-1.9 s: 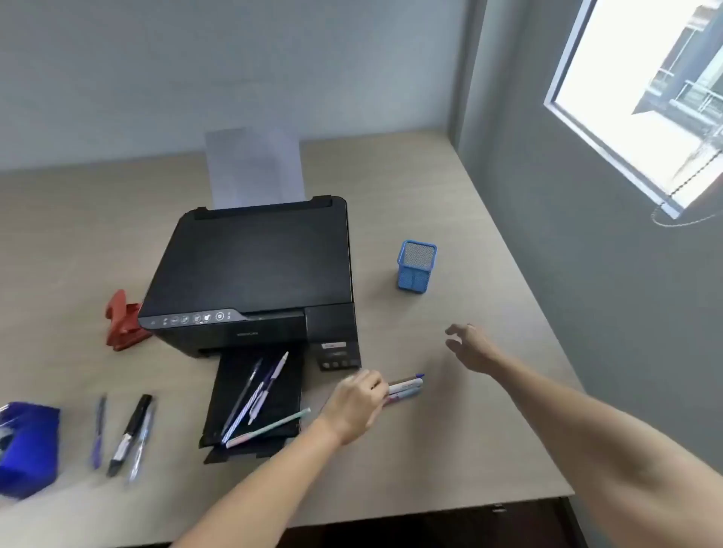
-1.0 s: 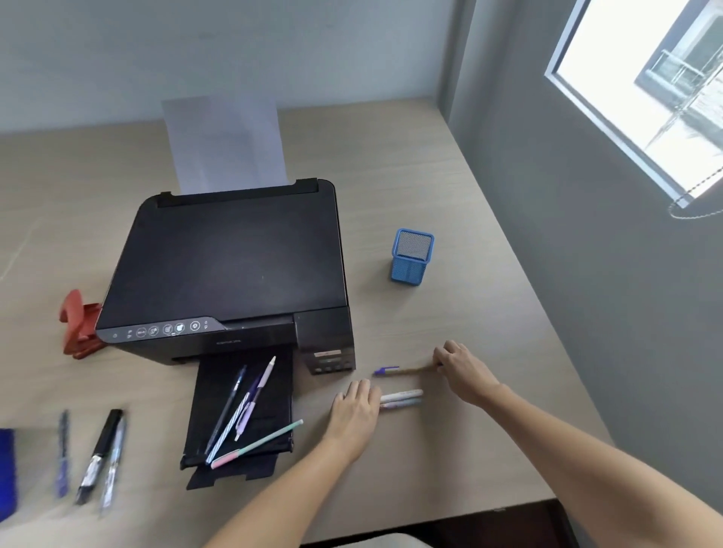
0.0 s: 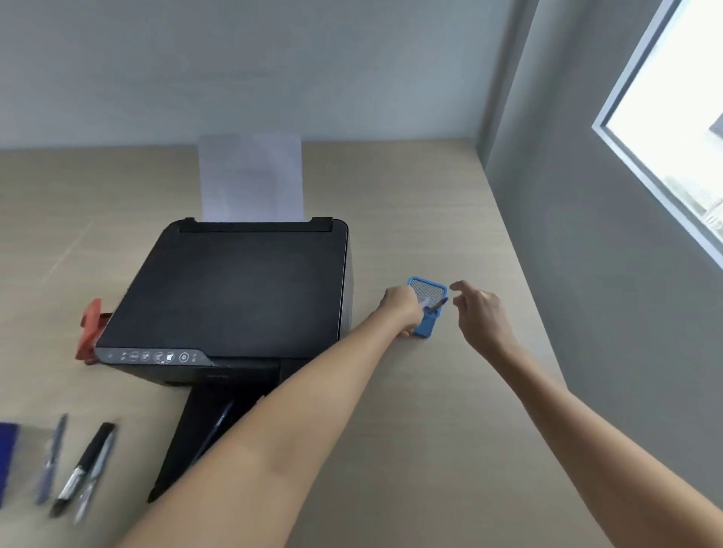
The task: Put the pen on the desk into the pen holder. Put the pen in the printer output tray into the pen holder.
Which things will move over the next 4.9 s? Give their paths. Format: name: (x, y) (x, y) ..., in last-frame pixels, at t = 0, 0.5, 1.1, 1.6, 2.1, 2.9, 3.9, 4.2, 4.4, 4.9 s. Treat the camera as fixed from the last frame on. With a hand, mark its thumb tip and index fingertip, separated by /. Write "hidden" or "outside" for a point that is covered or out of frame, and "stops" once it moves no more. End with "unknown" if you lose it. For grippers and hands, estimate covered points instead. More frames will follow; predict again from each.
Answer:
pair of blue ballpoint pens: (215, 429) (215, 429) (216, 419) (225, 435) (146, 413) (380, 264) hidden hidden hidden hidden
pink and green pen: (189, 533) (189, 533) (113, 529) (171, 458) (152, 422) (440, 272) hidden hidden hidden hidden
purple and white pen: (233, 435) (233, 435) (233, 435) (233, 435) (235, 417) (450, 290) hidden hidden hidden hidden
translucent blue pen: (52, 458) (52, 458) (52, 458) (52, 458) (52, 458) (52, 458) (52, 458) (52, 458) (52, 458) (63, 433)
left hand: (420, 308)/(410, 313) (257, 446)/(267, 448) (178, 432)/(188, 417) (193, 459)/(199, 438) (121, 448)/(136, 438) (386, 273)/(387, 267) (293, 252)/(298, 245) (82, 350)/(87, 345) (41, 420)/(47, 419) (37, 454)/(54, 449)
right hand: (464, 300)/(454, 290) (403, 446)/(394, 442) (228, 509)/(226, 494) (257, 448)/(269, 450) (241, 436)/(255, 405) (456, 274)/(446, 282) (338, 238)/(335, 245) (120, 295)/(114, 297) (44, 372)/(48, 372) (93, 456)/(87, 464)

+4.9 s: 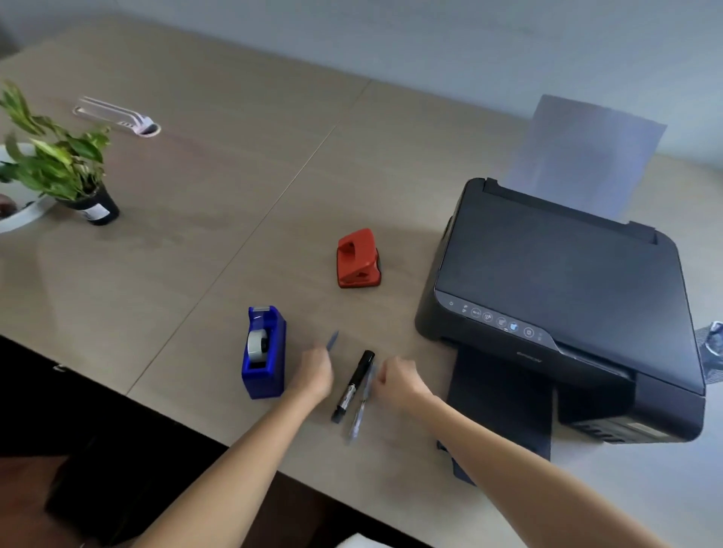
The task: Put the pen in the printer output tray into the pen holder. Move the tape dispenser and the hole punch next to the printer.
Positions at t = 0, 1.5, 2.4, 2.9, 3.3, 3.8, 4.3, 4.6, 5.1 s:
translucent blue pen: (330, 346) outside hidden hidden hidden hidden hidden hidden hidden
black marker: (352, 386) outside outside stops
clear silver pen: (363, 403) outside hidden hidden hidden hidden hidden hidden hidden
left hand: (315, 358)/(318, 356) outside outside outside/(711, 314) outside/(715, 308) outside/(701, 241) (326, 308)/(312, 298) (289, 345)/(253, 330) (284, 349)/(275, 354)
right hand: (379, 382)/(388, 391) outside outside outside outside outside (427, 236)/(417, 240) (363, 245)/(379, 243) (359, 261)/(360, 257)

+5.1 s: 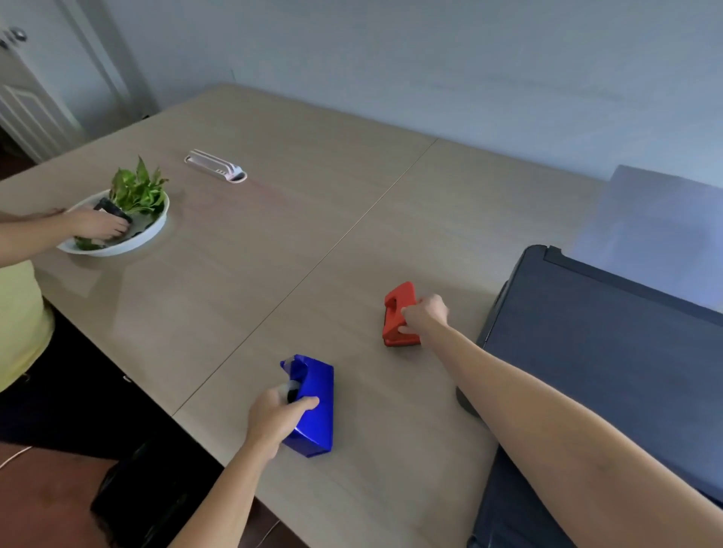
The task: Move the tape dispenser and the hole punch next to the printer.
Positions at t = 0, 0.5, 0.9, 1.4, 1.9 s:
blue tape dispenser: (307, 404) (455, 373) outside outside outside
red hole punch: (401, 315) (550, 259) outside outside outside
left hand: (317, 400)/(309, 403) (512, 406)/(505, 392) outside outside outside
right hand: (404, 317)/(407, 313) (620, 280)/(628, 278) outside outside outside

